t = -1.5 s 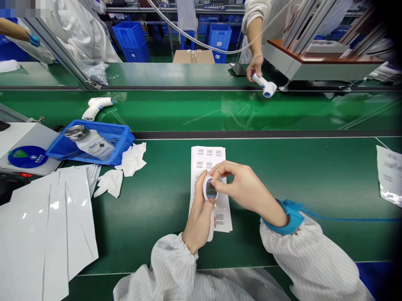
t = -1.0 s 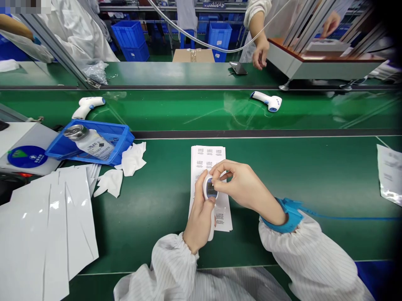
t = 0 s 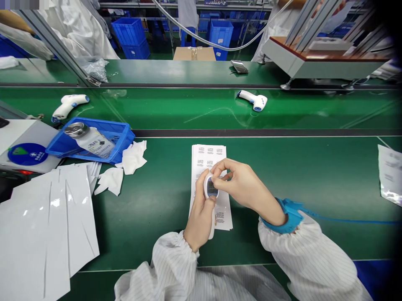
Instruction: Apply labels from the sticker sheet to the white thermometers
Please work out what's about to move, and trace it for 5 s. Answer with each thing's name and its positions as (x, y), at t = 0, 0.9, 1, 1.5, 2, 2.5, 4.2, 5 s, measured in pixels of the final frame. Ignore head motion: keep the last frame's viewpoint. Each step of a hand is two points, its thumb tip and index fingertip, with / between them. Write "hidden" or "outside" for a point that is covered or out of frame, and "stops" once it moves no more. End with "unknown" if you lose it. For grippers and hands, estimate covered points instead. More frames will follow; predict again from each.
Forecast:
white infrared thermometer: (210, 196) (204, 179) (204, 180) (208, 202) (206, 201) (207, 204) (175, 174) (196, 178)
white infrared thermometer: (254, 100) (254, 100) (254, 100) (254, 100) (254, 100) (254, 100) hidden (285, 148)
small clear printed label: (212, 186) (212, 187) (214, 187) (211, 190) (209, 194) (210, 196) (174, 165) (196, 168)
left hand: (213, 192)/(206, 171) (205, 183)/(204, 170) (205, 183)/(204, 170) (217, 217)/(207, 170) (214, 218)/(207, 170) (214, 225)/(211, 175) (184, 183)/(165, 148) (208, 189)/(188, 149)
right hand: (216, 178)/(216, 179) (214, 189)/(219, 190) (213, 192)/(219, 184) (206, 195)/(206, 181) (206, 202)/(200, 177) (216, 190)/(202, 184) unknown

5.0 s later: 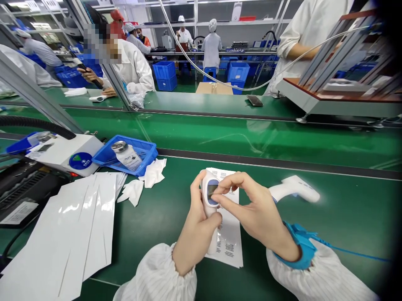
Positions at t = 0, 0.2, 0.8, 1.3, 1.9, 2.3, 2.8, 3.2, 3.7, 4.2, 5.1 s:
white infrared thermometer: (210, 201) (210, 201) (216, 204) (216, 207) (220, 207) (221, 207) (221, 206) (222, 203) (221, 194) (212, 187) (199, 189)
small clear printed label: (212, 192) (212, 192) (216, 194) (217, 195) (218, 195) (219, 195) (219, 195) (221, 198) (222, 198) (219, 198) (210, 194)
left hand: (221, 214)/(205, 173) (224, 214)/(206, 173) (226, 221)/(209, 175) (226, 223)/(211, 175) (226, 222)/(211, 175) (227, 223)/(211, 175) (219, 198)/(209, 176) (221, 202)/(211, 177) (222, 201)/(211, 175) (210, 196)/(209, 180) (203, 190)/(199, 175)
right hand: (216, 194)/(221, 192) (214, 200)/(220, 190) (217, 194)/(221, 185) (218, 195)/(222, 187) (220, 194)/(223, 187) (221, 193)/(225, 187) (220, 193)/(225, 186) (223, 188)/(227, 181) (225, 190)/(229, 182) (217, 191)/(220, 184) (214, 192)/(219, 198)

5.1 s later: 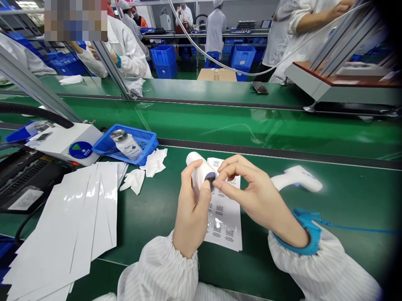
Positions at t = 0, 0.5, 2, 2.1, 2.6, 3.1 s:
white infrared thermometer: (201, 172) (194, 169) (232, 102) (226, 99) stops
white infrared thermometer: (297, 177) (297, 177) hidden hidden (301, 189) (215, 202)
left hand: (204, 178)/(201, 163) (203, 181)/(199, 163) (221, 204)/(213, 175) (219, 209)/(215, 185) (224, 200)/(213, 177) (225, 186)/(209, 166)
right hand: (216, 180)/(221, 186) (214, 178)/(218, 184) (228, 130)/(231, 132) (243, 137)/(247, 136) (295, 197)/(298, 191) (211, 259)/(209, 218)

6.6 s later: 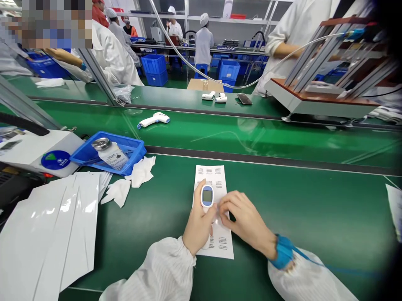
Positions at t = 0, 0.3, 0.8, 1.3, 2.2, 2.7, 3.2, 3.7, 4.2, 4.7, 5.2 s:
white infrared thermometer: (207, 206) (203, 197) (207, 191) (210, 192) (209, 193) (208, 192) (208, 198) (202, 125) (177, 114) stops
stack of sticker sheets: (217, 215) (217, 215) (217, 215) (217, 215) (217, 215) (217, 215) (217, 215) (217, 215) (210, 209) (203, 219) (203, 168)
small clear printed label: (217, 214) (216, 202) (210, 196) (211, 195) (211, 196) (211, 195) (209, 194) hidden hidden hidden hidden
left hand: (216, 201)/(206, 181) (218, 201)/(208, 179) (217, 202)/(208, 180) (217, 203)/(208, 180) (210, 201)/(207, 181) (210, 198)/(206, 183) (217, 219)/(203, 182) (203, 196)/(189, 174) (218, 209)/(208, 182) (212, 190)/(198, 175) (206, 170)/(204, 163)
right hand: (223, 211)/(223, 217) (220, 206)/(221, 212) (212, 189)/(215, 192) (213, 188)/(214, 191) (213, 188)/(214, 190) (207, 197)/(207, 186) (205, 196)/(205, 183) (213, 153)/(217, 142) (222, 187)/(228, 175) (218, 186)/(215, 179) (210, 173)/(213, 163)

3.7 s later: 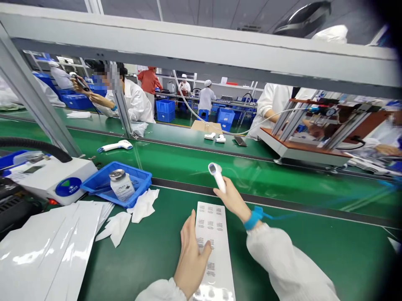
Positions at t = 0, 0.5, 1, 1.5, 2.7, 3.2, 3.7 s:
white infrared thermometer: (217, 176) (200, 167) stops
stack of sticker sheets: (214, 247) (219, 251) (218, 254) (217, 205) (210, 196) (205, 198) (199, 200)
left hand: (206, 238)/(192, 212) (222, 258)/(210, 222) (215, 232)/(201, 213) (211, 209)/(209, 201) (206, 205)/(203, 203) unknown
right hand: (216, 191)/(219, 181) (225, 230)/(230, 216) (222, 227)/(218, 219) (215, 212)/(216, 202) (209, 218)/(210, 204) unknown

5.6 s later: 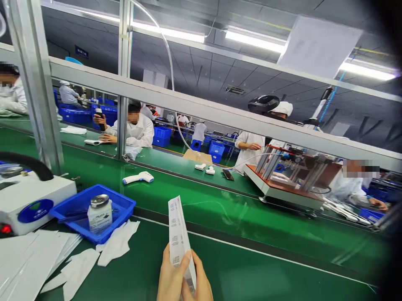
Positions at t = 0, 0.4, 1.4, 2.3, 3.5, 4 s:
stack of sticker sheets: (180, 240) (183, 243) (183, 242) (240, 207) (190, 271) (187, 273)
white infrared thermometer: hidden hidden (245, 197) (245, 197) (235, 207) (236, 205)
left hand: (188, 247)/(179, 242) (190, 251)/(182, 242) (190, 249)/(181, 238) (187, 248)/(184, 243) (187, 246)/(183, 238) (188, 251)/(190, 243)

